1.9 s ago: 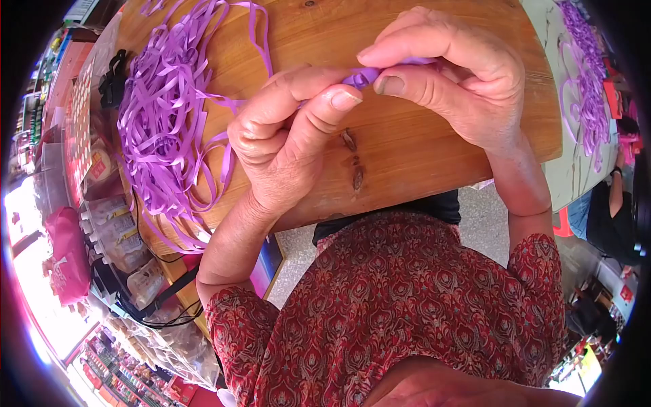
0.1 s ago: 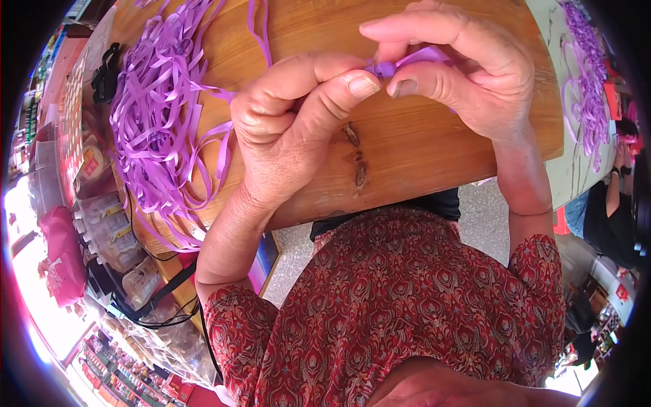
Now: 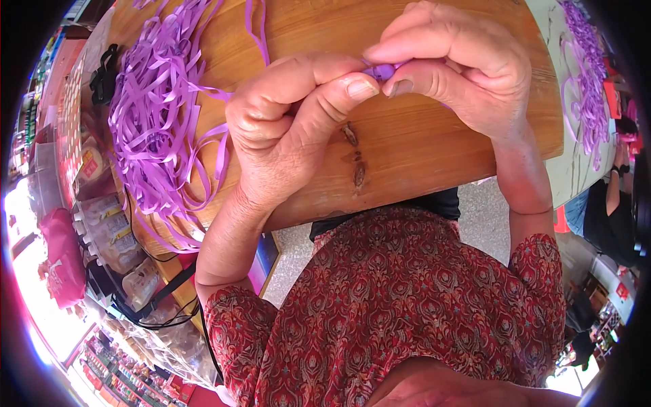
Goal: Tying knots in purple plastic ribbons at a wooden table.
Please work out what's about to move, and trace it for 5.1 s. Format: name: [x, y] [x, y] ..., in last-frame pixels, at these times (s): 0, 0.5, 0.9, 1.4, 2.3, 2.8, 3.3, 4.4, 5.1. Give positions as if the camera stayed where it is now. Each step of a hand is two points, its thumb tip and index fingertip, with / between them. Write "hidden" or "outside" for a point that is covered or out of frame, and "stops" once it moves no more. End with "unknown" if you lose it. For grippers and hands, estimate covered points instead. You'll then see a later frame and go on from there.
purple knotted ribbon: [382, 71] [390, 111] [405, 131] [399, 97] [383, 70] [388, 61] [369, 54] [605, 65] hidden
left hand: [364, 84]/[368, 73] [383, 127]/[378, 100] [389, 158]/[389, 122] [388, 124]/[378, 99] [375, 90]/[378, 68] [378, 80]/[385, 63] [345, 71]/[358, 66] [316, 60]/[318, 38] [382, 112]/[389, 96]
right hand: [403, 88]/[384, 41] [410, 123]/[400, 90] [415, 150]/[406, 112] [404, 111]/[394, 102] [415, 80]/[402, 46] [420, 75]/[409, 64] [406, 38]/[400, 27] unknown

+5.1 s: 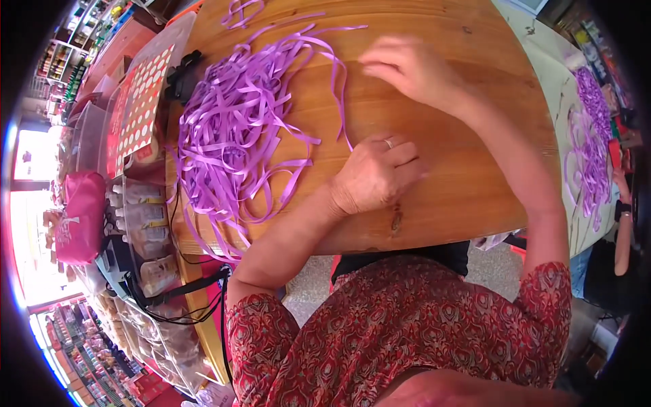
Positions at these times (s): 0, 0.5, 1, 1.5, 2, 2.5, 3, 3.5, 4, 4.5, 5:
purple knotted ribbon: [328, 51] [320, 45] [340, 42] [373, 67] [382, 69] [378, 67] [344, 110] [344, 103] [457, 42] [472, 87] [452, 74]
left hand: [416, 175]/[423, 163] [423, 184]/[427, 171] [416, 161]/[415, 152] [402, 135]/[400, 127] [381, 112]/[381, 81] [395, 116]/[389, 88] [284, 93]/[271, 84] [286, 92]/[273, 88] [267, 91]/[256, 90] [459, 93]/[462, 79] [381, 86]/[379, 80]
right hand: [372, 68]/[371, 60] [313, 49]/[326, 44] outside [412, 21]/[409, 23] [447, 44]/[443, 43] [386, 68]/[381, 60] [440, 43]/[432, 40] [340, 107]/[355, 95] [459, 46]/[455, 51] [479, 95]/[468, 68] [505, 71]/[498, 67]

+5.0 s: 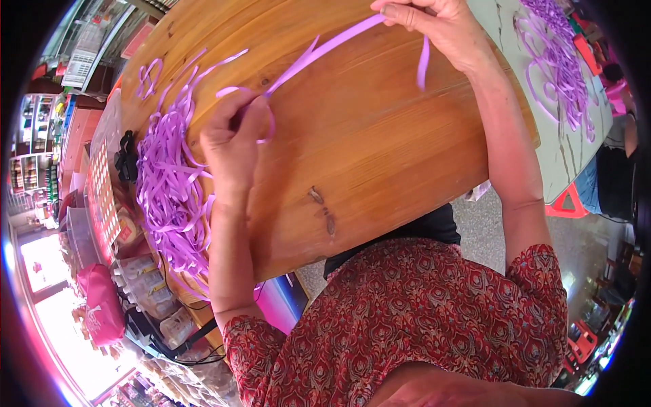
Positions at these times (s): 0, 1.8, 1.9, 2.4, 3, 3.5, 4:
purple knotted ribbon: [320, 51] [318, 55] [318, 55] [331, 52] [330, 57] [324, 50] [331, 61]
left hand: [261, 102]/[259, 96] [317, 57]/[316, 55] [318, 57]/[316, 54] [315, 57]/[314, 53] [317, 58]/[315, 50] [329, 64]/[327, 53] [327, 66]/[330, 60]
right hand: [386, 11]/[377, 11] [380, 23]/[372, 11] [377, 24]/[368, 10] [367, 53]/[356, 37] [351, 66]/[332, 63] [351, 58]/[335, 50] [350, 69]/[337, 55]

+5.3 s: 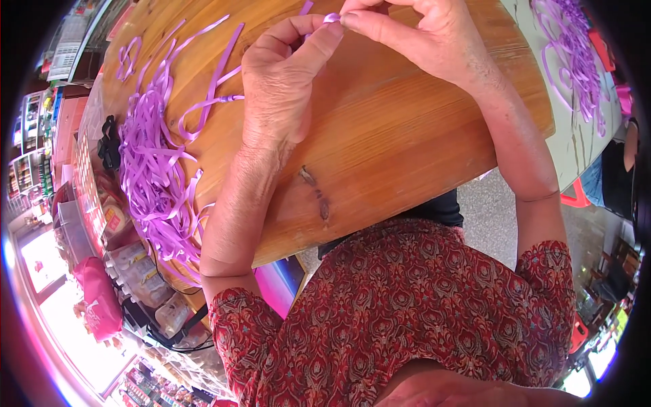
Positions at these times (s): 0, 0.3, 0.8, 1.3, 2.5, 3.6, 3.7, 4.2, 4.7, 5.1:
left hand: [336, 31]/[331, 23] [335, 30]/[330, 21] [337, 32]/[331, 21] [324, 26]/[338, 19] [325, 24]/[332, 20] [313, 21]/[321, 20] [315, 20]/[322, 21] [320, 21]/[328, 21] stops
right hand: [360, 20]/[357, 12] [361, 16]/[357, 12] [364, 21]/[363, 15] [355, 17]/[352, 19] [362, 12]/[356, 3] [366, 11]/outside [365, 12]/outside [365, 22]/[362, 10] [359, 13]/[356, 3] [371, 6]/[369, 2]

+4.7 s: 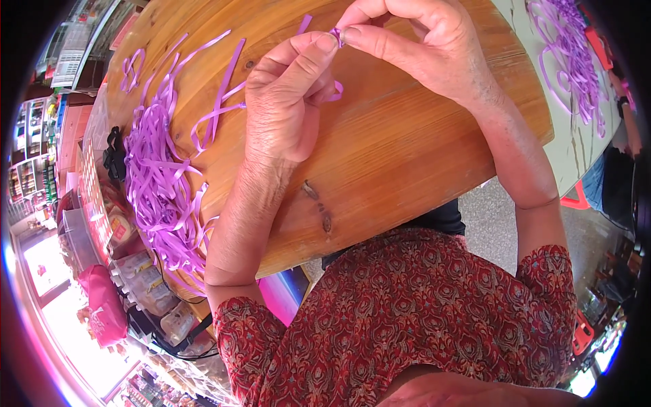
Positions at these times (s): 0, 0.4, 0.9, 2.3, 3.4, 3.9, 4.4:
purple knotted ribbon: [337, 37] [340, 40] [339, 38] [334, 42] [312, 30] [322, 36] [308, 48]
left hand: [322, 39]/[330, 40] [323, 40]/[334, 41] [323, 39]/[332, 40] [323, 44]/[318, 42] [316, 45]/[312, 26] [326, 49]/[322, 37] [307, 54]/[317, 53]
right hand: [356, 31]/[354, 21] [368, 24]/[366, 19] [366, 38]/[354, 20] [359, 52]/[338, 32] [347, 48]/[314, 26] [356, 47]/[345, 30] [346, 61]/[330, 50]

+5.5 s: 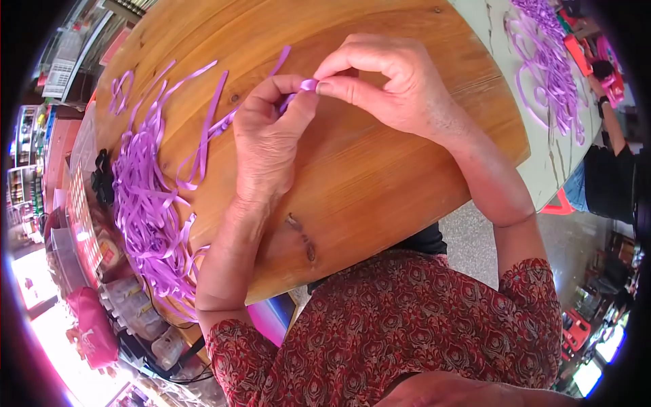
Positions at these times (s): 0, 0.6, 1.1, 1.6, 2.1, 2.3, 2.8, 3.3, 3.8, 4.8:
purple knotted ribbon: [308, 85] [318, 81] [318, 79] [316, 81] [327, 79] [323, 75] [327, 74] [319, 75] stops
left hand: [313, 91]/[310, 82] [303, 93]/[305, 78] [303, 95]/[308, 75] [302, 88]/[310, 73] [317, 96]/[322, 73] [322, 91]/[321, 71] [312, 84]/[319, 77] [298, 86]/[306, 85] [312, 88]/[316, 79] [309, 88]/[310, 78]
right hand: [328, 86]/[324, 77] [332, 74]/[329, 79] [336, 65]/[320, 56] [349, 99]/[342, 96] [355, 98]/[355, 95] [350, 94]/[350, 91] [359, 86]/[353, 81] [339, 65]/[333, 62] [337, 97]/[318, 64] [340, 77]/[333, 65]

